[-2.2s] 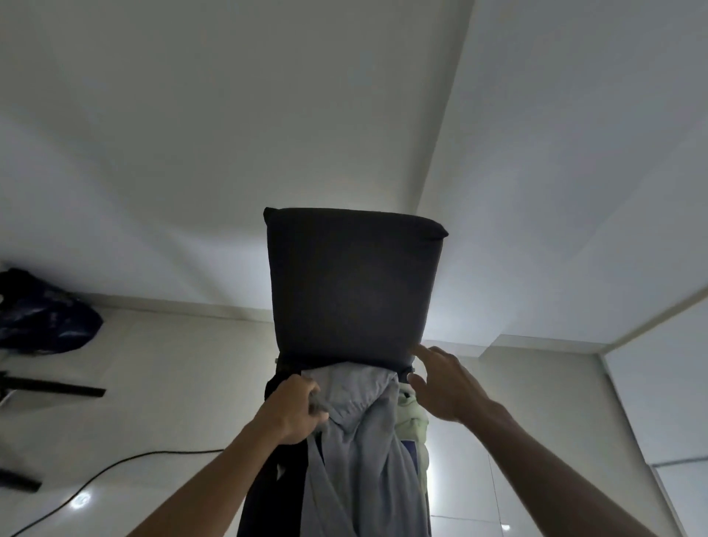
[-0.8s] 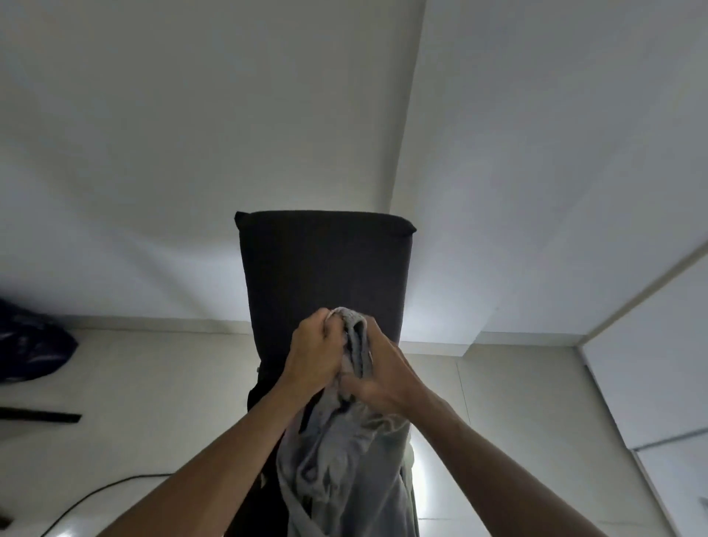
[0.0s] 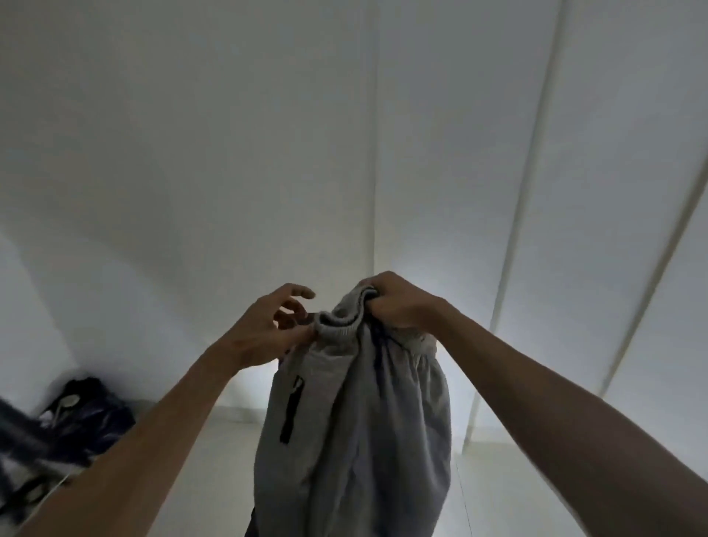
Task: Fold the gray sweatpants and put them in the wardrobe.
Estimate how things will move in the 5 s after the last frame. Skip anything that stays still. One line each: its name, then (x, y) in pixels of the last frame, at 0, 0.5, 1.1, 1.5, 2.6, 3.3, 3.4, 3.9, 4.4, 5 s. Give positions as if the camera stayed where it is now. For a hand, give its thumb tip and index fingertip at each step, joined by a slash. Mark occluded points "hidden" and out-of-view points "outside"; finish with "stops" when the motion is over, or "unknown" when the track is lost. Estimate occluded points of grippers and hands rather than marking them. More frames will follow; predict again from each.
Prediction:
gray sweatpants: (354, 443) (279, 417) (176, 381) (221, 394) (258, 392) (206, 408) (200, 408) (132, 462) outside outside
left hand: (317, 327)/(315, 301) (249, 258)/(255, 265) (178, 227)/(171, 228) (202, 209)/(190, 216) (282, 220)/(292, 240) (214, 206)/(221, 197) (203, 199)/(211, 194) (163, 257)/(179, 269) (148, 418)/(154, 439) outside
right hand: (374, 303)/(357, 311) (312, 263)/(328, 255) (338, 240)/(344, 236) (352, 206)/(370, 204) (289, 247)/(282, 237) (257, 210)/(280, 182) (259, 220)/(274, 208) (262, 252)/(278, 270) (295, 422)/(334, 414) (321, 521)/(321, 527)

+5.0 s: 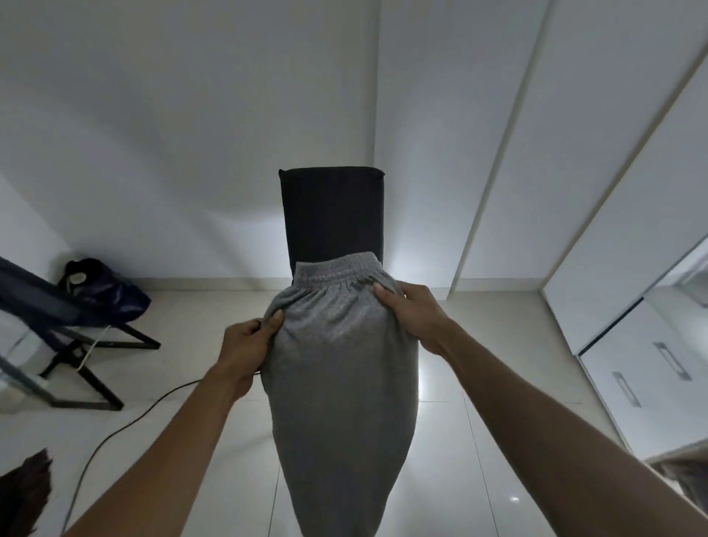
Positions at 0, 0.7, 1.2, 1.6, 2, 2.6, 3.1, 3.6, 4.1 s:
gray sweatpants: (341, 410) (331, 331) (339, 348) (338, 344) (334, 346) (337, 367) (331, 420) (331, 437) (326, 438)
left hand: (286, 311)/(288, 326) (310, 286)/(312, 291) (318, 288)/(313, 296) (321, 316)/(307, 325) (314, 371)/(306, 376) (318, 437)/(313, 432) (317, 495)/(309, 490) (317, 507)/(315, 512) (323, 534)/(321, 530)
right hand: (374, 284)/(371, 293) (354, 271)/(352, 274) (355, 280)/(354, 284) (353, 301)/(366, 306) (351, 358)/(367, 359) (344, 439)/(351, 436) (346, 495)/(348, 499) (347, 512)/(351, 516) outside/(358, 525)

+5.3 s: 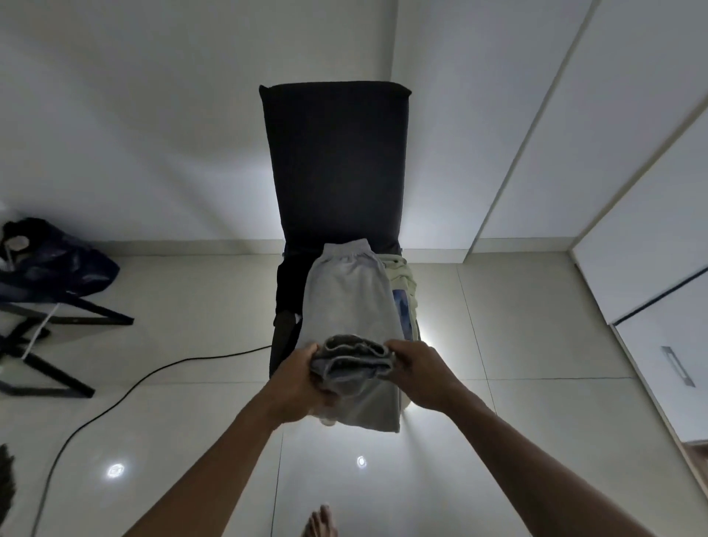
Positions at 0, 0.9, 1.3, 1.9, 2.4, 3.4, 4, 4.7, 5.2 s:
gray sweatpants: (352, 332) (351, 299) (350, 304) (349, 317) (349, 321) (360, 336) (347, 278) (348, 286) (349, 279)
left hand: (337, 399)/(334, 364) (335, 242)/(336, 255) (336, 248)/(329, 259) (323, 353)/(306, 346) (315, 378)/(305, 391) (306, 383)/(313, 380) (315, 249)/(314, 248) (314, 245)/(305, 256) (308, 277)/(306, 299)
right hand: (378, 366)/(384, 371) (359, 237)/(364, 253) (359, 242)/(363, 256) (365, 347)/(387, 348) (382, 371)/(388, 380) (411, 383)/(404, 376) (383, 243)/(382, 251) (384, 249)/(392, 258) (398, 286)/(397, 303)

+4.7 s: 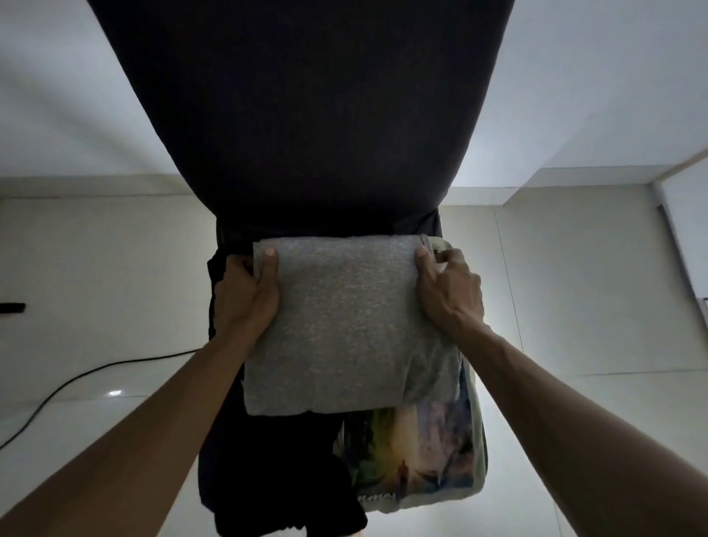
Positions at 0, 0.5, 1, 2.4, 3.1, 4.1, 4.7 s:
gray sweatpants: (348, 327) (352, 330) (363, 350) (357, 332) (343, 324) outside hidden
left hand: (270, 243)/(255, 256) (254, 348)/(259, 370) (274, 358)/(255, 356) (301, 352)/(257, 377) (308, 326)/(292, 330) unknown
right hand: (424, 245)/(434, 253) (459, 345)/(450, 367) (448, 352)/(457, 343) (436, 358)/(459, 369) (406, 319)/(418, 333) unknown

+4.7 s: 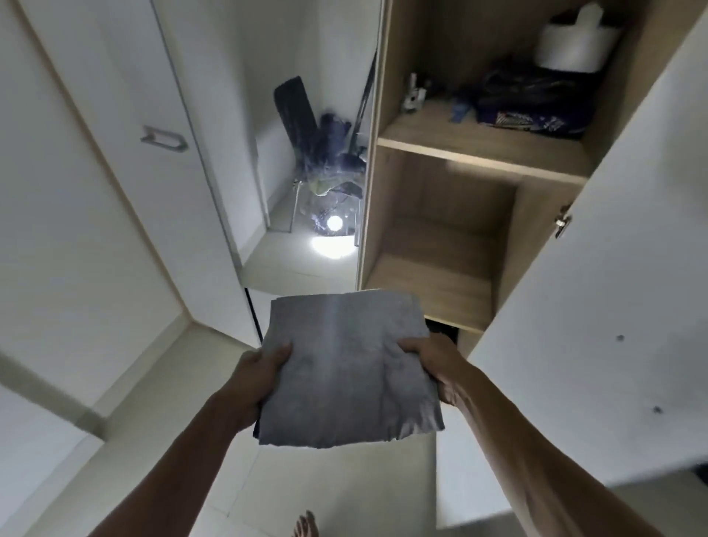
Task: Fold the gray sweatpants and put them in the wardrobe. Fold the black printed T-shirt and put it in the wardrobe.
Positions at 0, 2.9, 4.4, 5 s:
gray sweatpants: (346, 369) (439, 233) hidden hidden
left hand: (295, 343)/(299, 363) (415, 227)/(405, 222) outside unknown
right hand: (396, 349)/(396, 345) (457, 247)/(470, 237) (20, 468)/(19, 453) outside

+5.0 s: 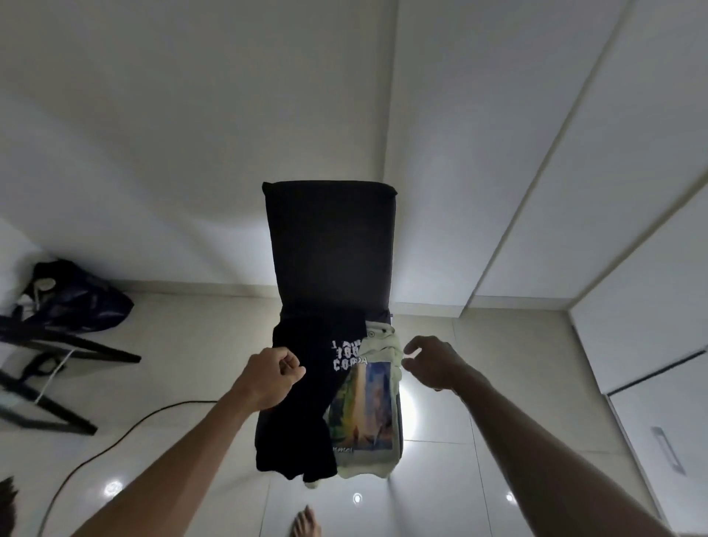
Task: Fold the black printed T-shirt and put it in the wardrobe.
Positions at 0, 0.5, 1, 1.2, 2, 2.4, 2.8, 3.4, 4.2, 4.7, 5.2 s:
black printed T-shirt: (310, 393) (310, 393) (308, 392) (310, 392) (248, 369) (102, 425) outside hidden outside outside outside
left hand: (304, 372)/(297, 374) (287, 350)/(284, 349) (328, 340)/(323, 325) (323, 333)/(320, 334) (253, 279)/(266, 295) (131, 226)/(149, 259) (97, 209)/(118, 245) (243, 399)/(291, 391) outside (70, 332)/(85, 323) (188, 417)/(208, 348)
right hand: (403, 359)/(405, 351) (346, 337)/(347, 330) (340, 335)/(341, 317) (345, 328)/(344, 323) (251, 294)/(270, 284) (202, 273)/(191, 285) (165, 157)/(183, 202) unknown

